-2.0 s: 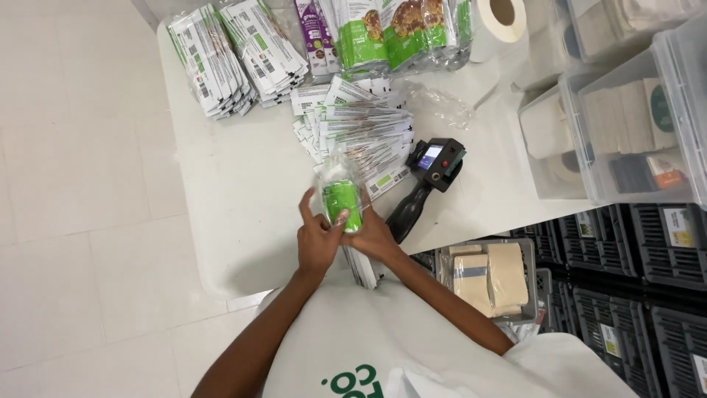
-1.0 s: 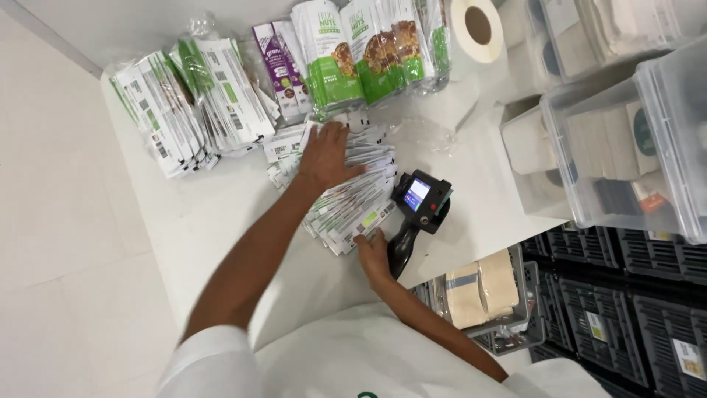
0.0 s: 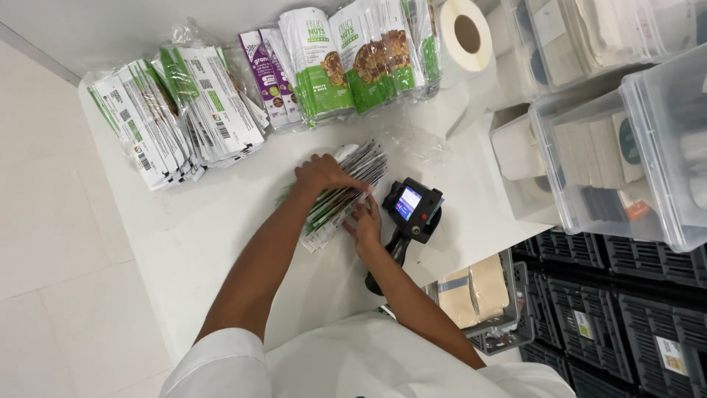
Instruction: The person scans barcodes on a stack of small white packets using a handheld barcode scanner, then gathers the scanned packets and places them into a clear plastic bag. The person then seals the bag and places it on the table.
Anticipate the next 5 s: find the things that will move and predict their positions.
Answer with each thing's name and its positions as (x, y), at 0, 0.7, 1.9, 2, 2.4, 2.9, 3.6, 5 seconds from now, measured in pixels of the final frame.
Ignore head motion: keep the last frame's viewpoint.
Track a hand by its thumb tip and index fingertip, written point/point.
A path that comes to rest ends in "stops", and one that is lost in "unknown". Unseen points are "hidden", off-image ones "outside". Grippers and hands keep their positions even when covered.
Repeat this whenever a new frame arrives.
stack of green and white packets: (335, 197) (331, 222) (291, 260) (291, 260) (310, 251) (320, 258) (327, 248) (369, 232)
clear plastic bag: (413, 144) (413, 144) (413, 144) (413, 144) (413, 144) (413, 144) (413, 144) (378, 157)
left hand: (376, 186)/(328, 160) (344, 248)/(312, 186) (305, 264)/(292, 251) (304, 263)/(293, 249) (326, 275)/(286, 215) (326, 267)/(323, 235) (322, 257)/(251, 216) (354, 148)/(353, 147)
right hand: (360, 202)/(369, 195) (323, 237)/(327, 208) (341, 223)/(340, 214) (342, 219)/(343, 209) (312, 273)/(313, 233) (310, 289)/(322, 233) (321, 258)/(325, 227) (349, 224)/(353, 213)

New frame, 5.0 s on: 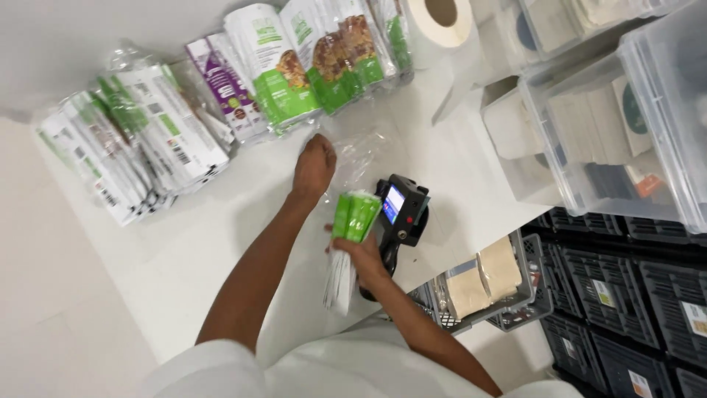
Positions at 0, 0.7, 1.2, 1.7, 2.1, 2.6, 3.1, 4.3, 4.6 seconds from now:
stack of green and white packets: (349, 245) (308, 280) (309, 277) (300, 258) (136, 170) (151, 116) (133, 125) stops
clear plastic bag: (356, 158) (262, 221) (287, 242) (297, 247) (122, 154) (145, 100) (127, 107) stops
black handheld scanner: (398, 223) (398, 223) (398, 223) (398, 223) (398, 223) (398, 223) (398, 223) (427, 203) (450, 179)
stack of green and white nut pouches: (273, 69) (273, 69) (273, 69) (273, 69) (273, 69) (273, 69) (271, 58) (274, 101) (332, 244)
clear plastic bag: hidden hidden hidden hidden hidden hidden (278, 66) (273, 92) (318, 238)
left hand: (329, 152)/(328, 150) (273, 264)/(269, 254) (281, 281)/(275, 268) (310, 308)/(287, 285) (127, 222)/(114, 228) (161, 146)/(105, 153) (300, 113)/(297, 110) (266, 101)/(260, 105) (286, 252)/(288, 252)
right hand: (326, 240)/(331, 226) (273, 306)/(286, 244) (258, 301)/(282, 271) (237, 278)/(280, 252) (249, 297)/(253, 281) (276, 253)/(276, 251) (306, 241)/(301, 242) (414, 220)/(416, 220) (434, 198)/(438, 196)

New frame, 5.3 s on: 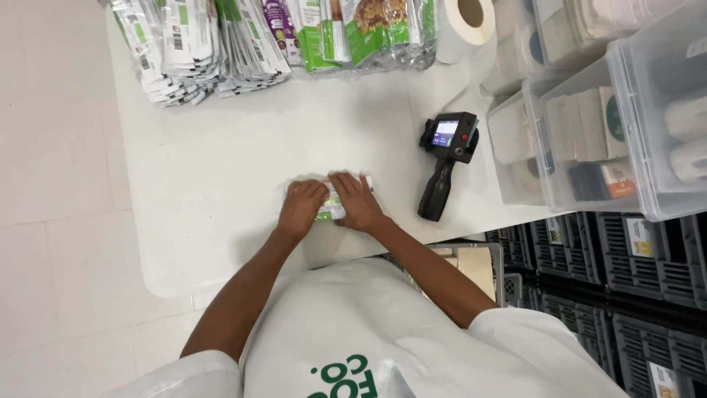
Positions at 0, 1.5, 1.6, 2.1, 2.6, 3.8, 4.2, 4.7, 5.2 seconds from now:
stack of green and white nut pouches: (329, 198) (358, 156) (356, 176) (321, 195) (336, 210) stops
clear plastic bag: (318, 197) (320, 215) (320, 225) (390, 185) (376, 118) stops
stack of green and white nut pouches: (378, 20) (378, 20) (378, 20) (378, 20) (376, 13) (312, 193) (318, 222) (328, 227) (319, 171)
clear plastic bag: hidden hidden hidden hidden (376, 14) (303, 193) (303, 228) (312, 238) (316, 223)
left hand: (325, 199)/(325, 197) (321, 190)/(328, 203) (309, 166)/(297, 173) (291, 191)/(284, 189) (289, 191)/(270, 189) (304, 189)/(304, 191) (311, 207)/(313, 217) (293, 218)/(291, 230) (252, 205)/(261, 205)
right hand: (337, 223)/(329, 178) (365, 178)/(365, 142) (359, 197)/(354, 153) (404, 177)/(396, 154) (381, 53)/(393, 69) (339, 206)/(308, 165) (341, 228)/(311, 197) (352, 232)/(329, 200) (344, 203)/(343, 158)

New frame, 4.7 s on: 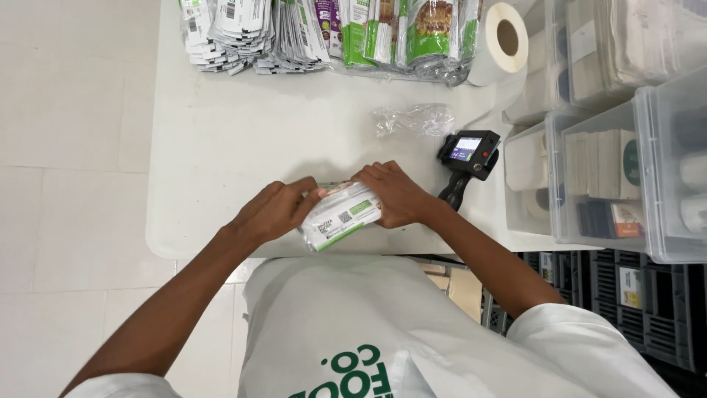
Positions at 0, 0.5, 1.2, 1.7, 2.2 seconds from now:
stack of green and white nut pouches: (348, 202) (348, 202) (348, 202) (348, 202) (366, 187)
stack of green and white nut pouches: (345, 212) (344, 158) (236, 202) (228, 204) (228, 204)
clear plastic bag: (329, 219) (332, 207) (382, 134) (435, 124) (435, 124)
left hand: (319, 192)/(312, 205) (283, 171)/(284, 178) (202, 214)/(187, 206) (329, 222)/(320, 174) (356, 213)/(356, 160)
right hand: (367, 221)/(351, 185) (363, 192)/(371, 149) (408, 140)/(412, 118) (469, 173)/(490, 176) (446, 186)/(451, 185)

